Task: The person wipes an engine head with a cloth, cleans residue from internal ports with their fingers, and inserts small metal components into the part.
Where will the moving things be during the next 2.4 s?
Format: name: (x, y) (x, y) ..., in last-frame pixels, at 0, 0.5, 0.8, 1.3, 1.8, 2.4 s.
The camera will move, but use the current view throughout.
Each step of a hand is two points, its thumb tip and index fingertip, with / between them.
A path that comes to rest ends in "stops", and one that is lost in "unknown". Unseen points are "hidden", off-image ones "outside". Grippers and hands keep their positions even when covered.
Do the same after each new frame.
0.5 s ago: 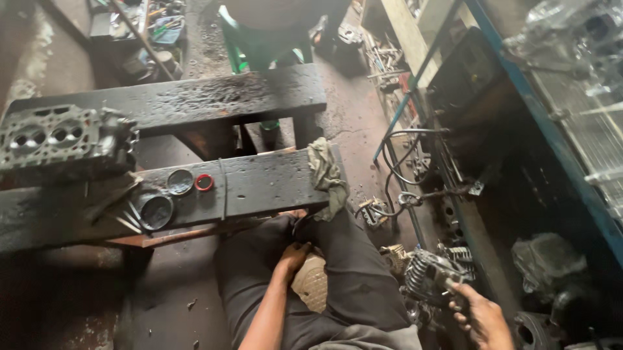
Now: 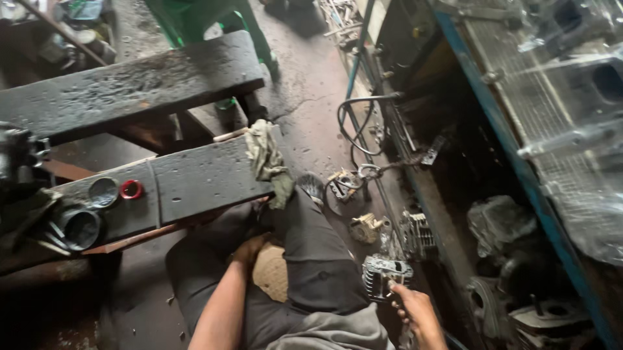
small finned metal cylinder head: (386, 277) (388, 293) (386, 297) (374, 298) (379, 294) hidden
left hand: (273, 231)/(285, 239) (265, 227)/(273, 233) (260, 230)/(268, 234) (258, 231)/(264, 233) (264, 230)/(272, 234) (273, 231)/(264, 226)
right hand: (394, 286)/(395, 296) (389, 305)/(390, 315) (385, 311)/(386, 318) (375, 324)/(381, 317) (396, 300)/(396, 296) (379, 289)/(376, 294)

